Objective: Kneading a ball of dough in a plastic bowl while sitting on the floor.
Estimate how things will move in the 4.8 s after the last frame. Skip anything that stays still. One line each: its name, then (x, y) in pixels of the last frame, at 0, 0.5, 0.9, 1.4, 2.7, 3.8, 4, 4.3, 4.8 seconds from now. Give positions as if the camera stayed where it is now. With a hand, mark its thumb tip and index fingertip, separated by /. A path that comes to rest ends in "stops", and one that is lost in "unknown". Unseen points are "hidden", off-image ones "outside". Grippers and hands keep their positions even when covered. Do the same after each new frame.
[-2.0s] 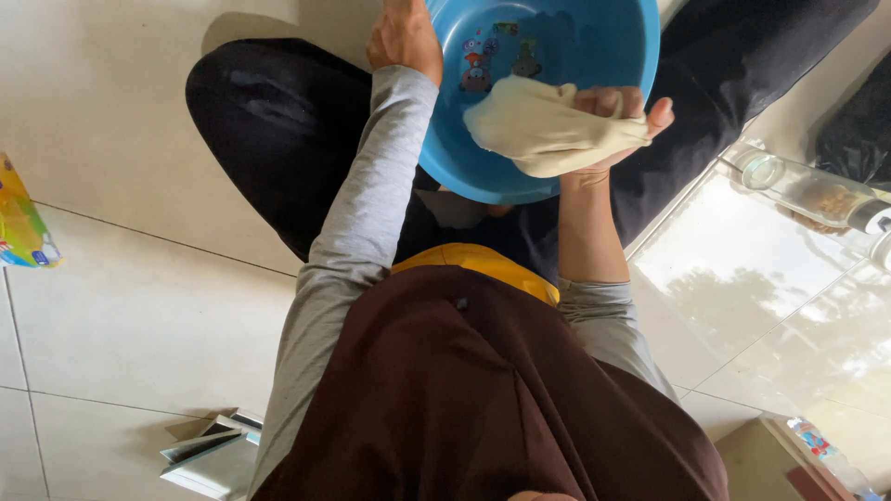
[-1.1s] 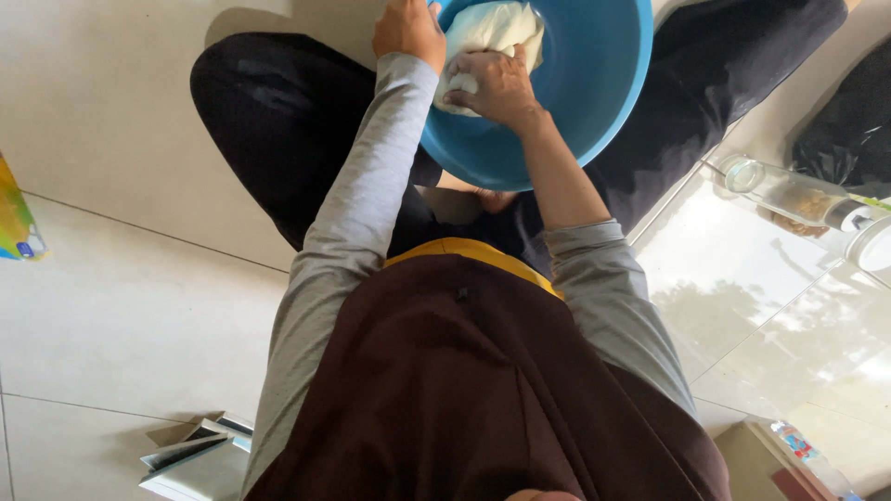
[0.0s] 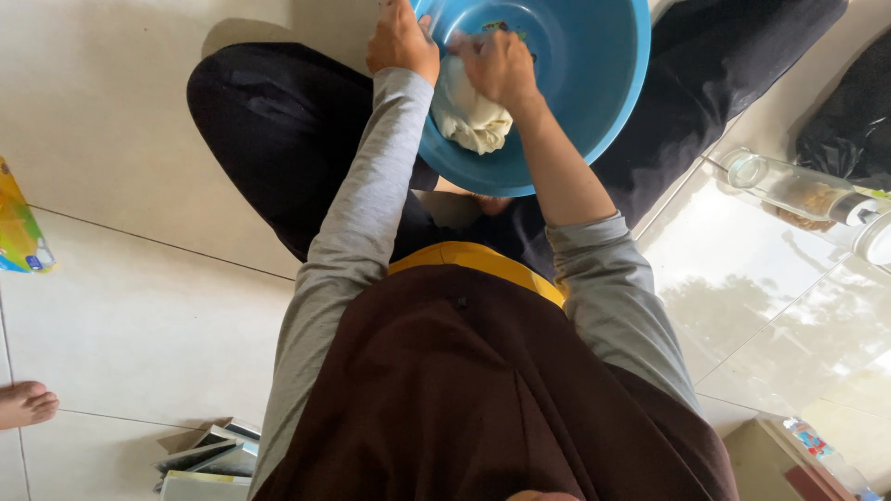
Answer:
ball of white dough: (475, 100) (478, 112) (476, 68) (489, 112) (488, 93) (503, 145) (493, 134) (483, 97) (506, 126)
blue plastic bowl: (526, 75) (528, 84) (519, 77) (519, 67) (514, 68) (509, 72) stops
left hand: (420, 19)/(406, 10) (423, 21)/(413, 12) (423, 14)/(412, 9) (410, 4)/outside (408, 28)/outside (407, 30)/outside (405, 26)/outside stops
right hand: (458, 39)/(466, 52) (481, 145)/(476, 101) (466, 46)/(487, 5) (501, 107)/(523, 76) (509, 118)/(515, 100) (495, 172)/(489, 106) (472, 150)/(478, 108) (448, 67)/(474, 53) (543, 72)/(531, 77)

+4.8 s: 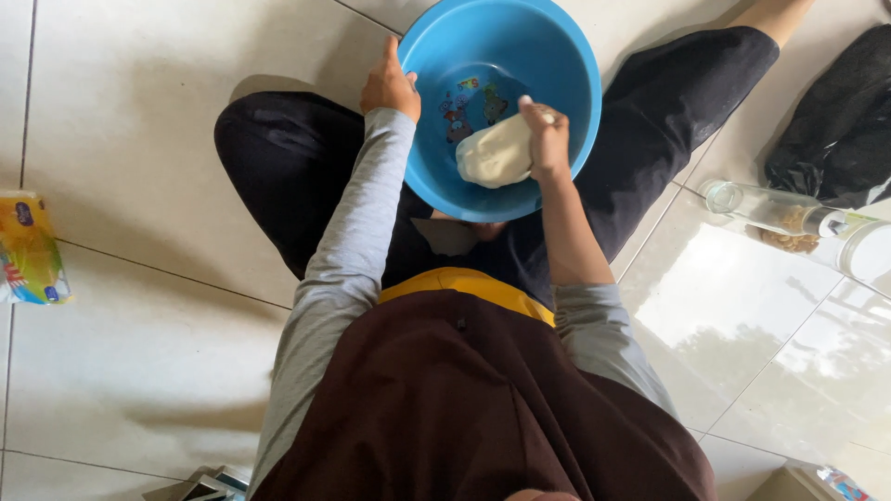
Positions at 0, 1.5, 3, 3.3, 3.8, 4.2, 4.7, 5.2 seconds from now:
ball of white dough: (497, 150) (499, 123) (477, 104) (474, 106) (481, 158) (485, 130) (478, 121) (484, 160)
left hand: (406, 76)/(396, 46) (415, 48)/(401, 30) (434, 31)/(406, 47) (431, 33)/(405, 45) (430, 42)/(407, 43) (434, 46)/(411, 44) (428, 48)/(410, 30) (423, 48)/(402, 22)
right hand: (527, 102)/(517, 109) (544, 99)/(552, 80) (460, 57)/(476, 57) (454, 51)/(474, 60) (458, 182)/(477, 157) (435, 127)/(448, 107) (446, 73)/(461, 75) (484, 173)/(493, 150)

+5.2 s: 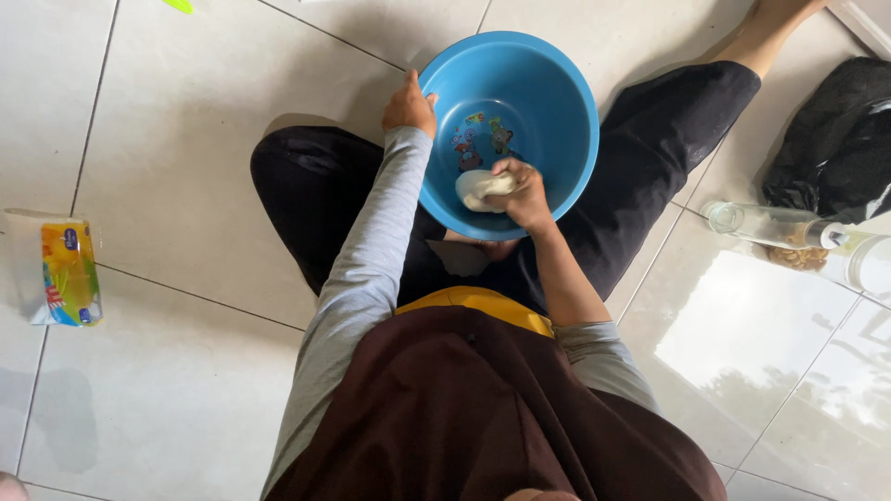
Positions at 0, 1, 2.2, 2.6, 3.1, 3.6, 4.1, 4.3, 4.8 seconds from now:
ball of white dough: (486, 189) (487, 145) (464, 176) (465, 156) (466, 160) (473, 184) (476, 156) (474, 147) (511, 132)
left hand: (430, 97)/(412, 76) (432, 97)/(415, 81) (433, 103)/(421, 92) stops
right hand: (486, 201)/(493, 180) (510, 176)/(513, 143) (451, 203)/(457, 165) (442, 143)/(455, 125) (451, 136)/(460, 122) (481, 205)/(478, 162) (449, 131)/(458, 117) (465, 105)/(472, 105) (546, 109)/(533, 119)

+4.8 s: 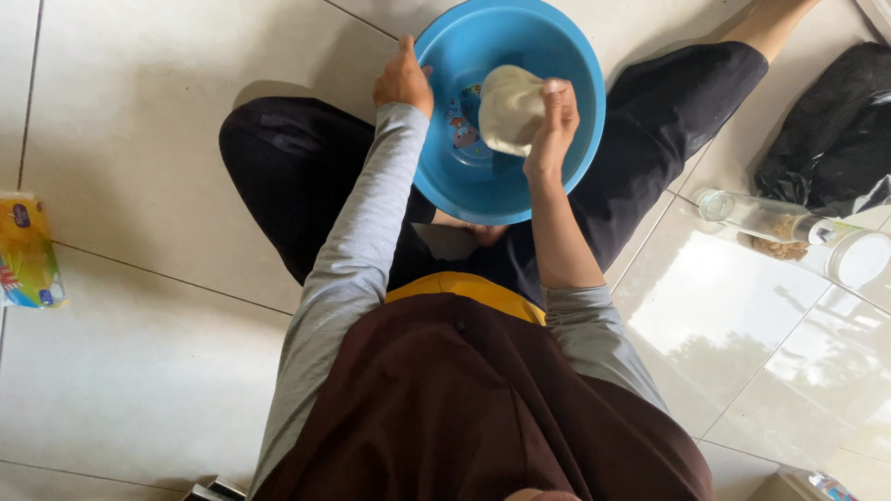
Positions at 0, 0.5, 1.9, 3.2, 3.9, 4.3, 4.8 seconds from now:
ball of white dough: (514, 110) (491, 130) (465, 163) (510, 56) (498, 86) (486, 88) (464, 126)
blue plastic bowl: (504, 110) (505, 109) (503, 112) (505, 91) stops
left hand: (421, 65)/(410, 51) (424, 68)/(411, 51) (423, 69)/(410, 51) (421, 46)/(401, 24) stops
right hand: (553, 87)/(538, 97) (496, 190)/(458, 175) (445, 186)/(450, 128) (475, 109)/(473, 79) (522, 105)/(519, 62) (509, 17)/(511, 61) (442, 155)/(432, 115)

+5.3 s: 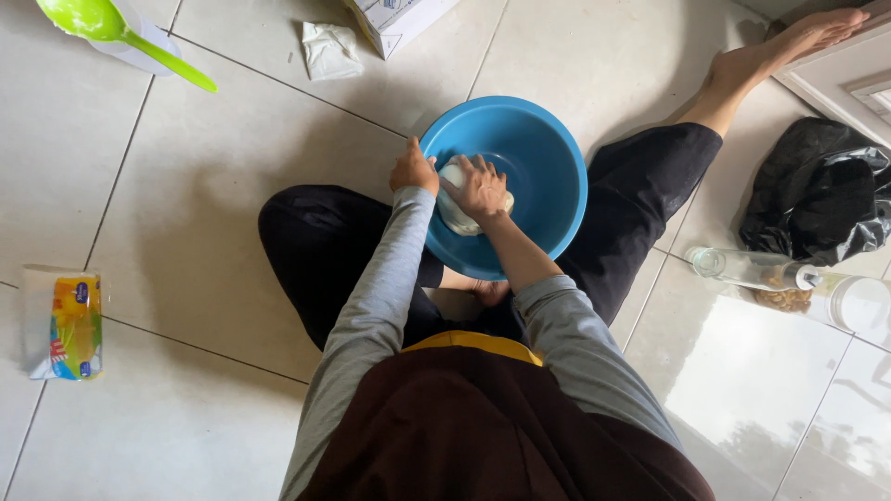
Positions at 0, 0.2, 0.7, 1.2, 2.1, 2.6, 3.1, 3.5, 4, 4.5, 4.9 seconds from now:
ball of white dough: (469, 198) (471, 192) (473, 182) (470, 205) (471, 184) (483, 191) (484, 204) (500, 219) (495, 197) (499, 217) (500, 231)
right hand: (441, 181)/(453, 165) (447, 164)/(463, 151) (466, 139)/(479, 140) (480, 198)/(474, 200) (473, 152)/(489, 136) (522, 181)/(517, 174) (445, 188)/(458, 198) (496, 235)/(513, 194) (472, 160)/(486, 158) (476, 194)/(488, 192) (477, 244)/(493, 220)

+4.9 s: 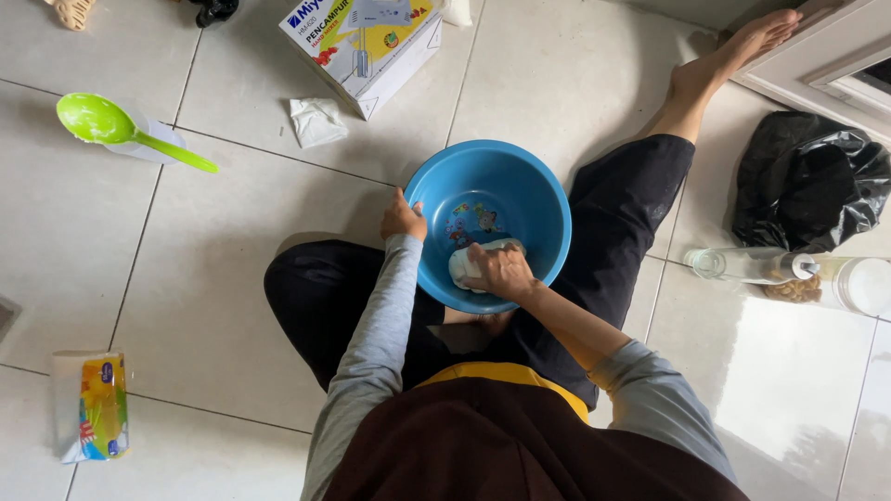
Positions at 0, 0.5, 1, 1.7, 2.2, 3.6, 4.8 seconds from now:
ball of white dough: (483, 264) (469, 237) (475, 253) (464, 216) (468, 222) (480, 246) (464, 228)
blue plastic bowl: (486, 227) (489, 224) (486, 221) (488, 216) (483, 207) stops
left hand: (418, 203)/(398, 192) (418, 203)/(398, 191) (414, 197)/(396, 184) (416, 200)/(396, 188) (411, 202)/(391, 194) (413, 188)/(396, 175) (412, 189)/(394, 172)
right hand: (463, 280)/(475, 255) (419, 219)/(442, 212) (442, 243)/(451, 241) (494, 181)/(490, 180) (489, 227)/(482, 224) (477, 279)/(487, 262) (453, 232)/(456, 201)

